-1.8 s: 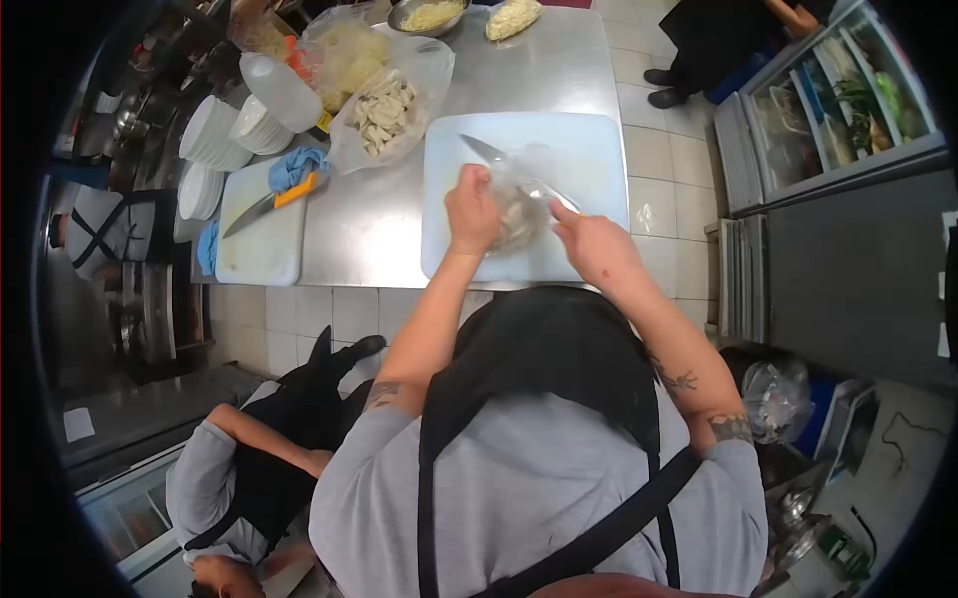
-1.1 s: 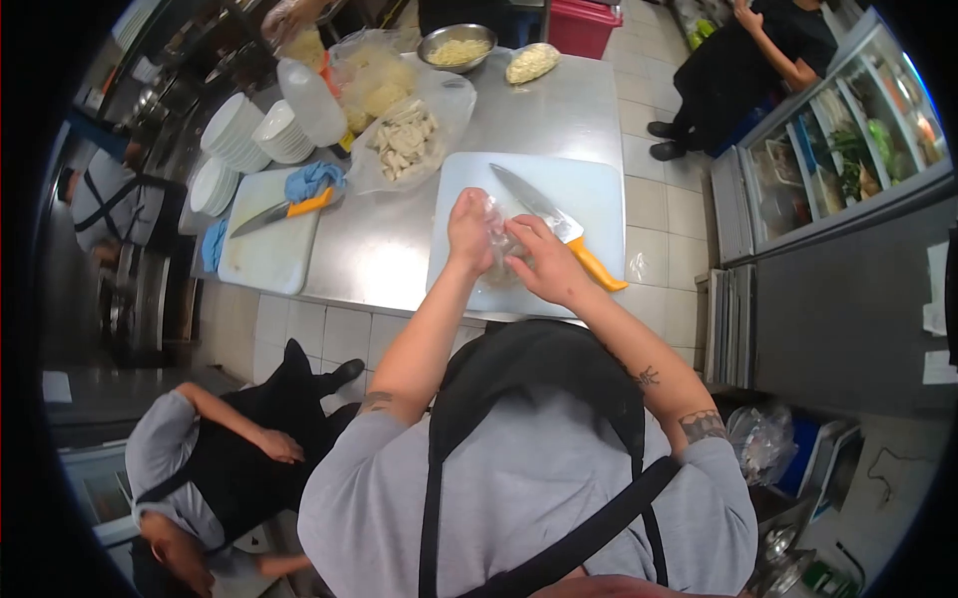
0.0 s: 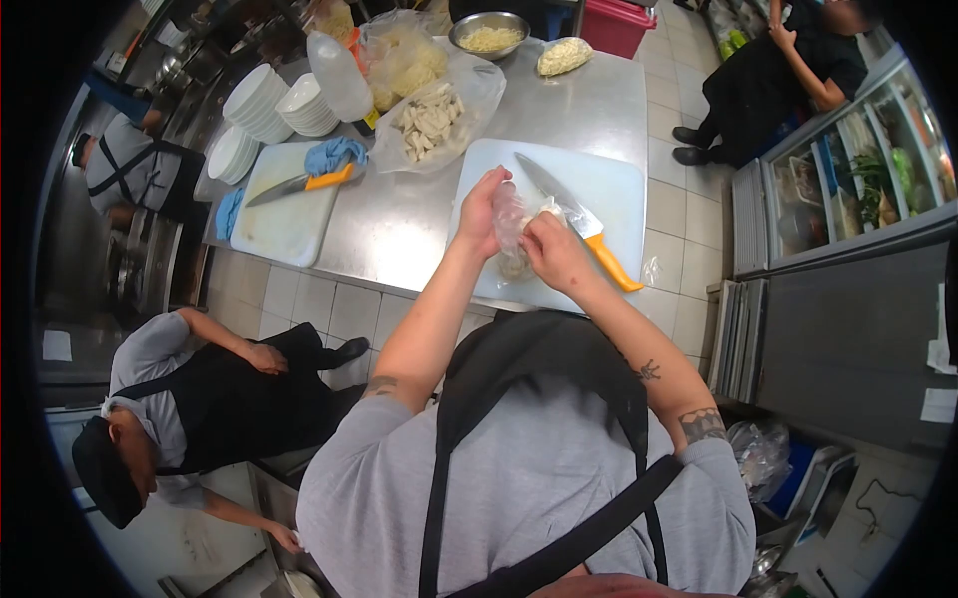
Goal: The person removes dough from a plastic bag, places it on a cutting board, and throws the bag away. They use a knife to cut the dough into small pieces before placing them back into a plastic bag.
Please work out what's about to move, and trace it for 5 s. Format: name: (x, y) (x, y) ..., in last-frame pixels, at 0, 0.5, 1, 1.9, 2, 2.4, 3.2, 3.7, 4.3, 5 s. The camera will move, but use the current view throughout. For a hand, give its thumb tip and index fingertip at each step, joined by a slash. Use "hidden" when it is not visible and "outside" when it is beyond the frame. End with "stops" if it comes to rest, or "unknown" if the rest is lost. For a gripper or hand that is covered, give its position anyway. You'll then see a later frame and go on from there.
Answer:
small clear plastic bag: (513, 230) (510, 245) (528, 247) (545, 235) (546, 232) (551, 212) (737, 352) (765, 467) (758, 467) (756, 457)
left hand: (497, 171)/(505, 181) (481, 171)/(472, 176) (529, 255)/(497, 240) (551, 228)/(542, 199) (545, 265)/(524, 199) (550, 273)/(509, 208) (548, 266)/(526, 224) (546, 286)/(533, 253) (538, 308)/(536, 276) (597, 289)/(593, 253)
right hand: (523, 242)/(528, 233) (529, 243)/(533, 241) (554, 243)/(561, 237) (546, 230)/(555, 216) (561, 219)/(568, 214) (574, 182)/(577, 182) (749, 390)/(744, 389) (748, 485)/(745, 480) (747, 484)/(736, 478) (699, 351)/(697, 341)

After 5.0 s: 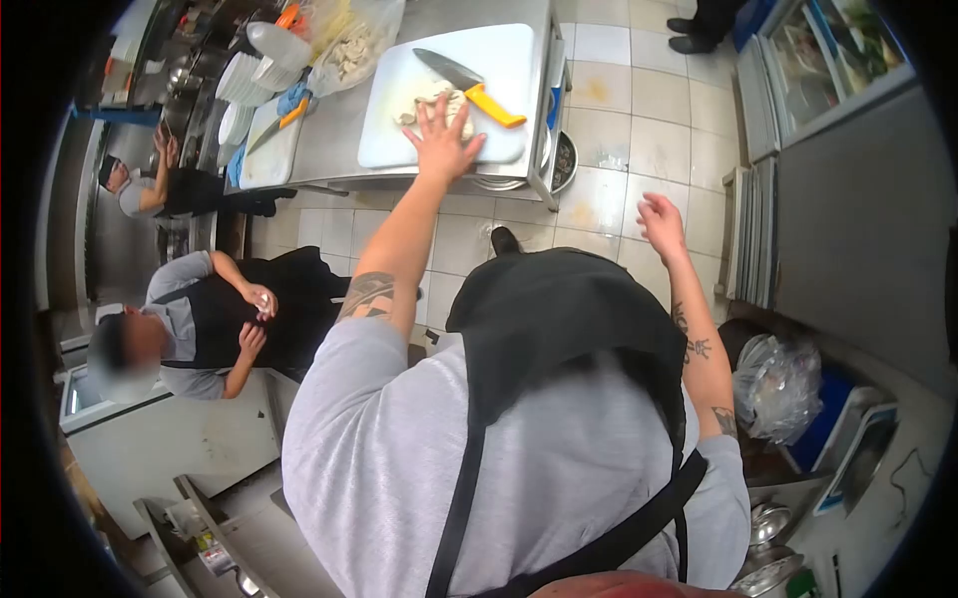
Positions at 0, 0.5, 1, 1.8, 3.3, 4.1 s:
chef's knife with orange handle: (467, 84) (490, 87) (535, 123) (517, 120) (498, 123) (474, 100)
left hand: (481, 138)/(466, 105) (442, 105)/(432, 85) (443, 105)/(448, 93) (450, 117)/(455, 92) (455, 125)/(458, 94) (445, 125)/(438, 92)
right hand: (638, 204)/(641, 196) (482, 104)/(492, 91) (518, 130)/(521, 140) (495, 122)/(507, 102) (476, 122)/(486, 101) (459, 117)/(467, 107)

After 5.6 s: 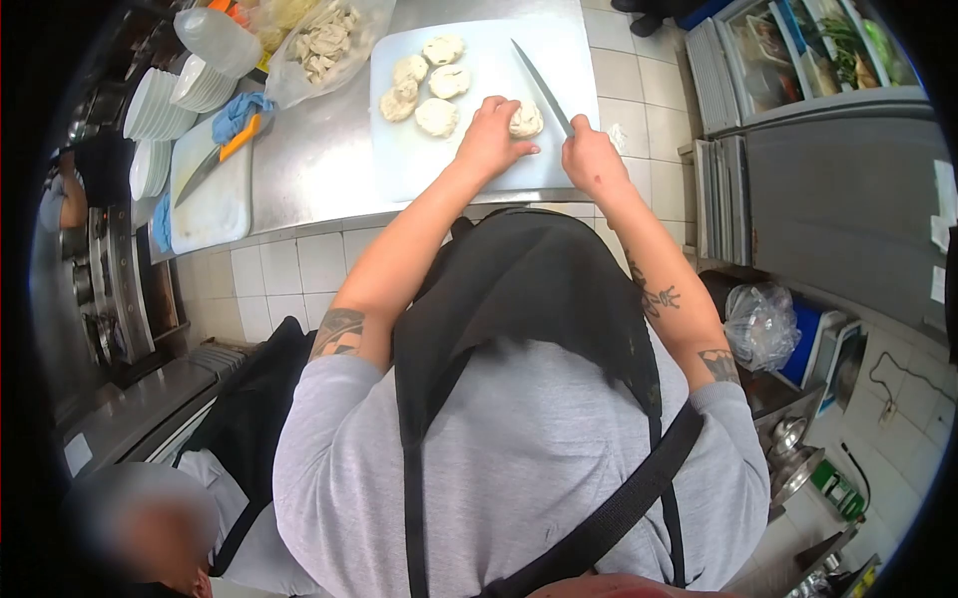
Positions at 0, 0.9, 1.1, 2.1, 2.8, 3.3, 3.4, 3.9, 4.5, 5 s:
chef's knife with orange handle: (558, 115) (563, 154) (563, 148) hidden (538, 134) (533, 135) (531, 135) (529, 133) (526, 141) (522, 140)
left hand: (526, 139)/(517, 105) (521, 126)/(522, 109) (521, 126)/(522, 109) (517, 126)/(518, 114) (516, 127)/(511, 112) (508, 128)/(508, 116) (507, 129)/(507, 116) (506, 131)/(507, 117) (500, 140)/(501, 130) (501, 137)/(502, 126)
right hand: (570, 141)/(575, 133) (582, 185)/(580, 167) (582, 198)/(566, 141) (578, 197)/(554, 136) (574, 184)/(549, 134) (579, 195)/(549, 139) (578, 196)/(547, 139) (566, 197)/(539, 144) (573, 201)/(542, 147) (567, 193)/(537, 148)

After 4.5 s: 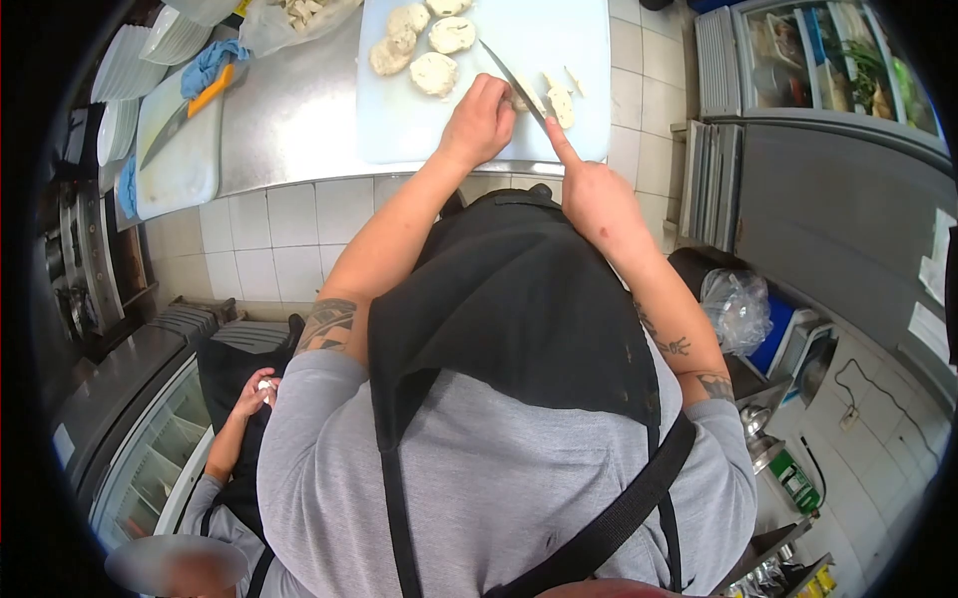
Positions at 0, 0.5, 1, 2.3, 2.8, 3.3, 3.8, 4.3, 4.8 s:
chef's knife with orange handle: (536, 112) (530, 110) (527, 113) (612, 133) (587, 121) (549, 96) (507, 37) (615, 118) (621, 132)
round piece of dough: (539, 100) (541, 101) (544, 102) (558, 97) (575, 91) (530, 69) (483, 72) outside hidden
left hand: (505, 106)/(507, 96) (505, 103)/(508, 91) (508, 106)/(508, 93) (501, 120)/(479, 73) (591, 106)/(575, 69) (547, 64)/(537, 51) (453, 54)/(486, 41) outside outside
right hand: (579, 183)/(554, 121) (573, 174)/(547, 121) (567, 166)/(545, 118) (628, 186)/(633, 160) (583, 145)/(586, 147) (536, 130)/(543, 128) (510, 104)/(522, 68) (588, 130)/(608, 108) (603, 158)/(618, 139)

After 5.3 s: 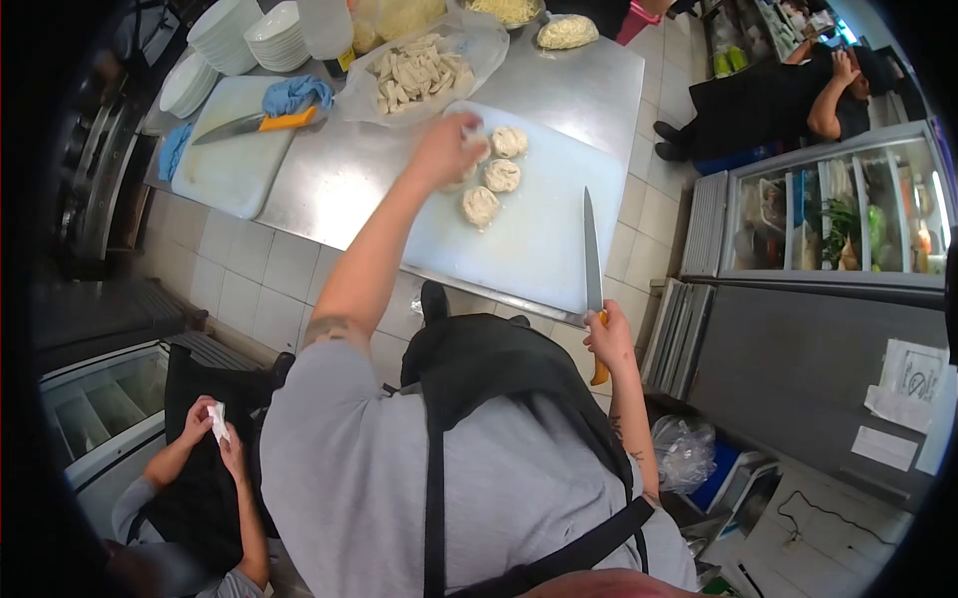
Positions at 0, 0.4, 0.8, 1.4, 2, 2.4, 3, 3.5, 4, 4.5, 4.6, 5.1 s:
chef's knife with orange handle: (594, 284) (595, 285) (578, 284) (567, 282) (562, 287) (559, 284) (553, 280) (604, 330) (578, 282) (565, 276) (568, 273) (568, 269)
small piece of dough: (466, 170) (468, 172) (545, 225) (538, 235) (532, 229) (539, 230) hidden hidden hidden (541, 221) stops
left hand: (481, 147)/(476, 125) (467, 180)/(470, 160) (547, 222)/(543, 217) (532, 235)/(535, 225) (527, 234)/(529, 227) (528, 233)/(542, 227) (536, 247)/(537, 249) (526, 245)/(542, 228) (543, 246)/(549, 218) (547, 239)/(535, 223) stops
right hand: (590, 314)/(593, 309) (590, 312)/(595, 317) (582, 305)/(589, 303) (580, 320)/(581, 286) (578, 344)/(576, 297) (579, 348)/(571, 297) (572, 334)/(561, 287) (621, 377)/(619, 337) (588, 320)/(589, 279) (582, 316)/(577, 276) stops

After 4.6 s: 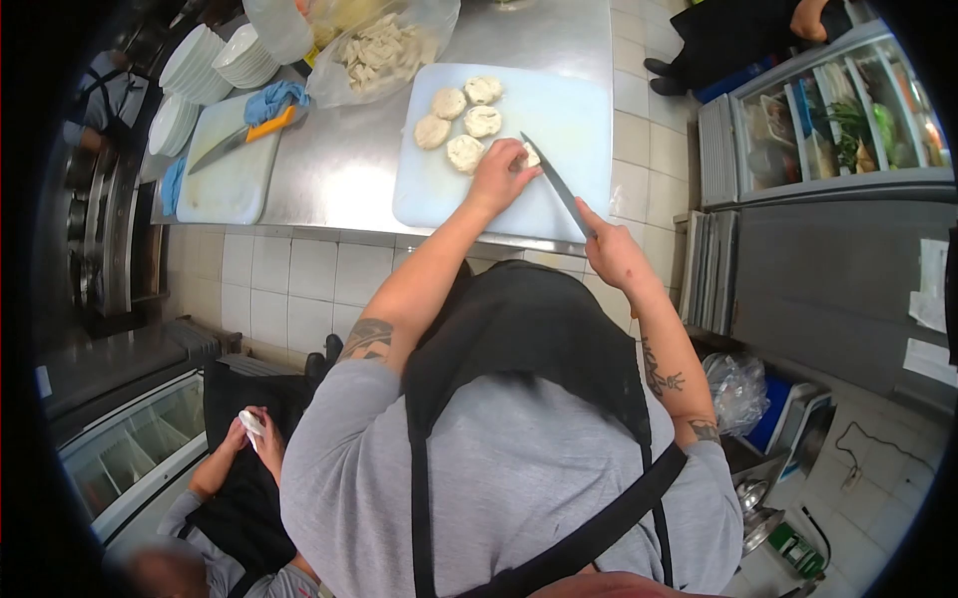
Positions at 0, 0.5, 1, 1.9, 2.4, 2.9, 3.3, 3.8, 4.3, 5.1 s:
chef's knife with orange handle: (567, 200) (568, 196) (566, 191) (557, 191) (567, 206) (613, 242) (601, 239) (598, 217) (616, 206) (600, 203)
small piece of dough: (530, 157) (533, 156) (538, 158) (537, 155) (522, 139) (507, 123) hidden hidden hidden hidden
round piece of dough: (482, 121) (482, 121) (482, 121) (482, 121) (482, 121) (482, 121) (482, 121) (510, 148) (538, 177) (541, 150)
left hand: (538, 169)/(525, 155) (533, 170)/(529, 155) (532, 162)/(531, 157) (530, 159)/(531, 154) (530, 180)/(541, 172) (517, 134)/(517, 129) (385, 61)/(371, 40) (500, 139)/(508, 117) (534, 188)/(533, 160) (543, 163)/(540, 139)
right hand: (595, 242)/(580, 203) (592, 236)/(581, 198) (590, 242)/(581, 200) (588, 257)/(572, 203) (606, 273)/(584, 222) (632, 292)/(632, 245) (614, 285)/(620, 244) (607, 254)/(613, 236) (617, 229)/(620, 224) (599, 233)/(609, 216)

